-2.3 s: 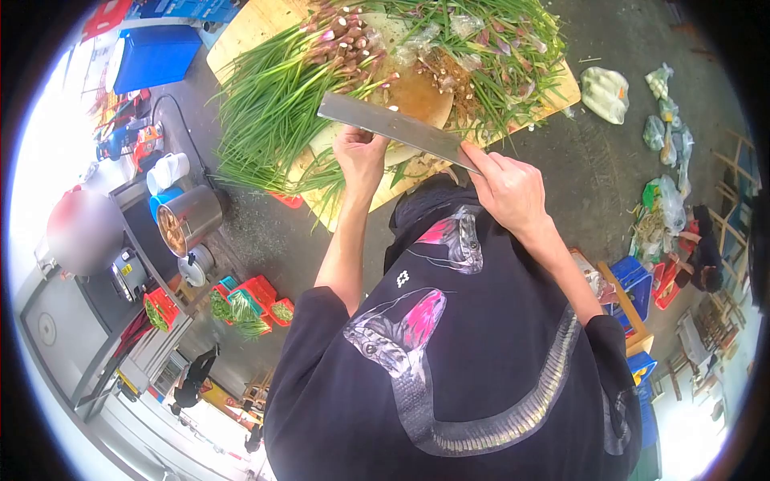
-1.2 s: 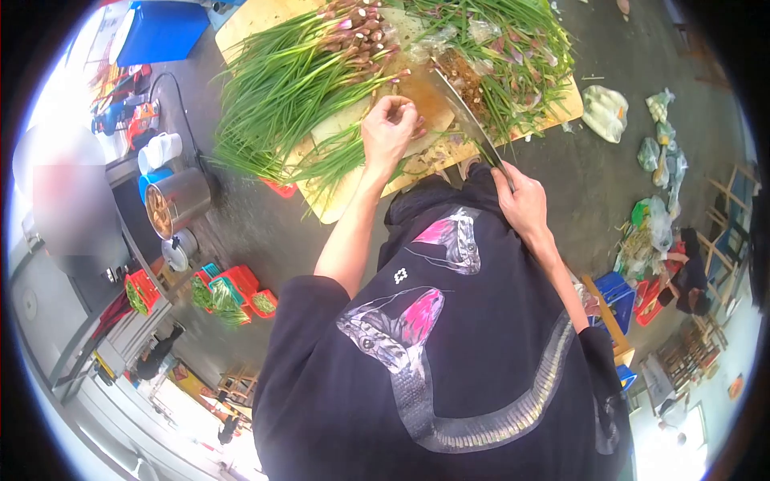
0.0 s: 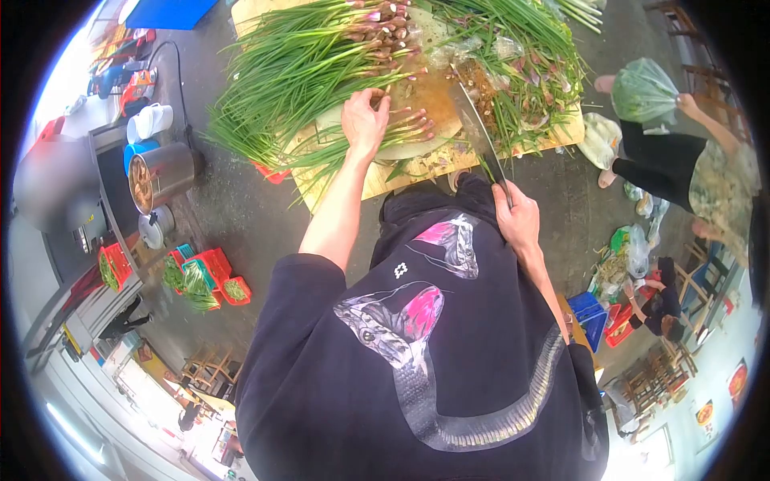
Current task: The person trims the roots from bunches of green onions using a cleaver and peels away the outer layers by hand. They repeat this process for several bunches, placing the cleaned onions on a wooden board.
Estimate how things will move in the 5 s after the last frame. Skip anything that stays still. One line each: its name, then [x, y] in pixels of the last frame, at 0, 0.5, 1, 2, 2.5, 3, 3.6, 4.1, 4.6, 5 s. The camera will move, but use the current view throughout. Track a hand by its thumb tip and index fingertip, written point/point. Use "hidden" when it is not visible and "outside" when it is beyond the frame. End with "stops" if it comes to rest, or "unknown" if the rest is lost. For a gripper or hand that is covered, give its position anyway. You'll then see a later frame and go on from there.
steel cleaver: [481, 135] [472, 128] [471, 133] [463, 120] [462, 122] [482, 117] [473, 120] [483, 106] [483, 109] [489, 112]
small bunch of trimmed green onions: [343, 147] [343, 147] [343, 147] [343, 147] [343, 147] [366, 139] [349, 146] [313, 94] [324, 80] [324, 74]
left hand: [388, 100]/[382, 94] [426, 107]/[423, 101] [425, 100]/[421, 93] [428, 102]/[422, 102] [427, 103]/[422, 104] [427, 109]/[419, 94] [399, 143]/[401, 117] [352, 90]/[352, 81] [370, 91]/[363, 30] [374, 94]/[368, 32]
right hand: [497, 188]/[500, 180] [495, 174]/[496, 166] [492, 181]/[492, 173] [490, 162]/[492, 162] [488, 166]/[493, 170] [501, 166]/[504, 166] [493, 164]/[494, 167] [500, 153]/[500, 158] [496, 155]/[500, 161] [502, 160]/[505, 165]

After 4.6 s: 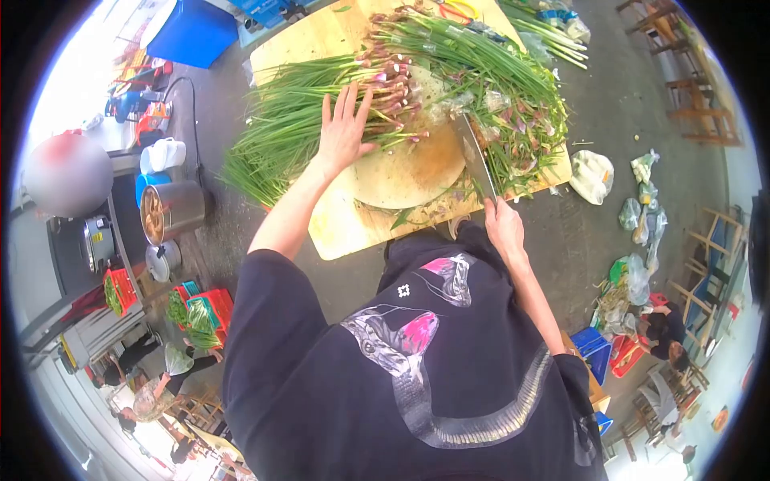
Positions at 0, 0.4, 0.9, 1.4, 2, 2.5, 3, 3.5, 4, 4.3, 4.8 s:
steel cleaver: [475, 159] [481, 161] [485, 162] [482, 162] [528, 167] [543, 172] [500, 98] [297, 71] [268, 68] [261, 71] [241, 72]
bunch of green onions with roots: [463, 60] [463, 60] [463, 60] [463, 60] [460, 61] [419, 72] [317, 162] [308, 167] [290, 173] [285, 170] [284, 173]
left hand: [376, 145]/[370, 89] [379, 148]/[374, 90] [384, 133]/[376, 81] [380, 128]/[371, 86] [426, 29]/[402, 41] [338, 39]/[339, 42] [248, 117]/[283, 92] [249, 130]/[273, 96] [228, 139]/[230, 106] [228, 147]/[229, 115] [236, 149]/[249, 110]
right hand: [488, 200]/[492, 205] [494, 204]/[498, 209] [495, 204]/[499, 209] [502, 207]/[503, 209] [553, 216]/[552, 211] [562, 220]/[560, 216] [526, 169]/[521, 195] [354, 159]/[366, 178] [334, 156]/[345, 169] [327, 158]/[324, 149] [303, 148]/[295, 130]

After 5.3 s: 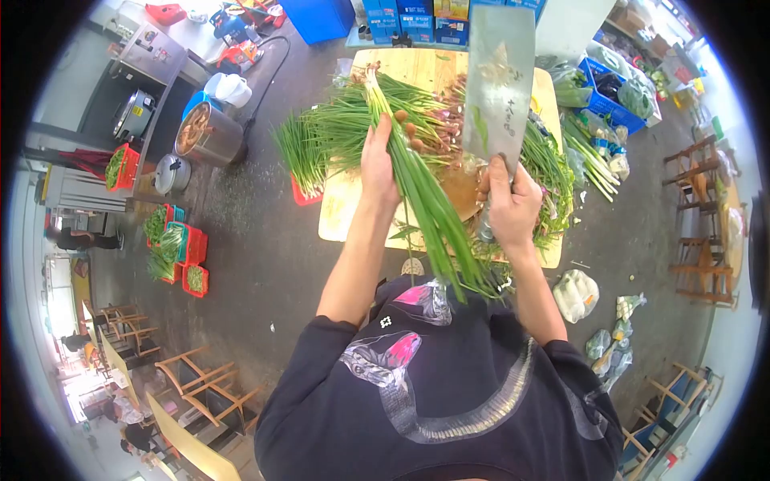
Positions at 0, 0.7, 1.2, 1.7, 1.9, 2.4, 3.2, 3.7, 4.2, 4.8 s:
steel cleaver: [497, 94] [600, 227] [600, 188] [597, 129] [592, 128] [589, 120] [567, 166] [568, 221] [509, 228] [485, 236]
bunch of green onions with roots: [415, 174] [485, 150] [495, 186] [515, 185] [512, 186] [513, 192] [400, 157] [382, 178] [379, 176] [391, 180]
left hand: [381, 116]/[398, 115] [524, 142]/[517, 120] [510, 169]/[508, 162] [512, 161]/[513, 139] [507, 161]/[510, 138] [514, 173]/[513, 146] [442, 166]/[444, 147] [409, 189]/[416, 174] [425, 179]/[428, 171] [434, 184]/[435, 176]
right hand: [493, 160]/[486, 176] [577, 261]/[562, 272] [581, 231]/[563, 241] [570, 177]/[554, 181] [563, 175]/[547, 179] [558, 168]/[542, 174] [551, 213]/[537, 229] [551, 261]/[540, 275] [510, 279]/[511, 274] [494, 280]/[495, 279]

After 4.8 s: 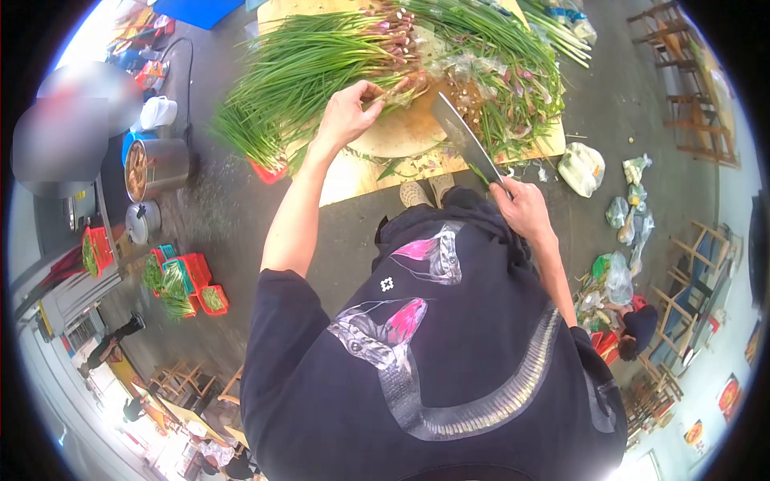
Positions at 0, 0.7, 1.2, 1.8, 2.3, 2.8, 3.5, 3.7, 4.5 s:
steel cleaver: [466, 139] [470, 118] [467, 135] [475, 130] [471, 125] [464, 128] [431, 126] stops
bunch of green onions with roots: [331, 120] [338, 110] [358, 108] stops
a few green onion stalks: hidden hidden [379, 143] [375, 149] [378, 134] [353, 142] stops
left hand: [382, 103]/[380, 94] [400, 89]/[398, 76] [404, 114]/[397, 108] [403, 108]/[399, 106] [405, 123]/[410, 111] [416, 128]/[408, 115] [413, 134]/[413, 127] stops
right hand: [494, 186]/[495, 184] [502, 159]/[505, 164] [498, 161]/[504, 177] [497, 163]/[498, 178] [496, 160]/[496, 166] [499, 161]/[498, 157] [479, 140]/[479, 135] [482, 141]/[482, 136] [486, 145]/[488, 141]

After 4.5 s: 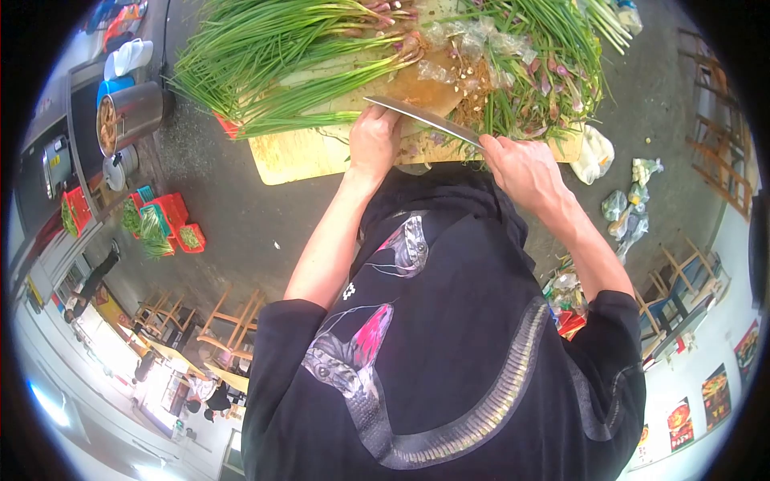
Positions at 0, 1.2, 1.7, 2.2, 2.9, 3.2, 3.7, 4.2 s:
steel cleaver: [427, 120] [418, 111] [469, 98] [458, 115] [466, 114] stops
bunch of green onions with roots: [333, 87] [333, 87] [333, 87] [333, 87] [333, 87] [333, 87] [333, 87] [316, 96]
a few green onion stalks: [327, 119] [325, 119] [327, 121] [314, 123] outside outside hidden hidden
left hand: [401, 119]/[404, 111] [401, 119]/[401, 113] [404, 117]/[402, 111] [371, 124]/[371, 111] [343, 5]/outside [333, 9]/outside [382, 10]/outside [395, 73]/[393, 54]
right hand: [489, 153]/[493, 147] [482, 139]/[487, 139] [505, 147]/[510, 142] [490, 163]/[497, 168] stops

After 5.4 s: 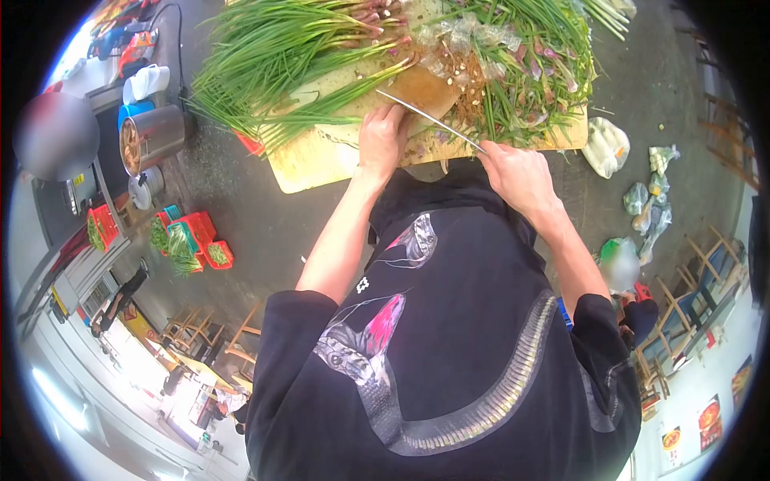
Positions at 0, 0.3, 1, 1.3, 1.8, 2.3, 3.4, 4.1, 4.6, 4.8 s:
steel cleaver: [432, 120] [431, 120] [437, 125] [435, 123] [426, 115] [459, 114] [410, 106] [397, 117] [409, 118] [470, 96]
single green onion: [334, 120] [335, 121] [336, 120] [336, 121] [336, 120] [337, 120] [377, 178] [382, 210] [386, 207] [386, 200]
left hand: [409, 119]/[407, 111] [409, 118]/[411, 110] [405, 119]/[405, 115] [405, 119]/[406, 114] [406, 117]/[404, 115] [406, 113]/[405, 102] [396, 111]/[388, 97] [406, 113]/[398, 96] [405, 115]/[398, 95] [404, 114]/[396, 103]
right hand: [483, 157]/[491, 155] [485, 157]/[491, 157] [487, 167]/[493, 164] [491, 165]/[493, 165] [479, 154]/[481, 153] [497, 155]/[507, 158] [486, 168]/[479, 133] [484, 163]/[473, 135] [493, 163]/[480, 134] [521, 155]/[518, 128]

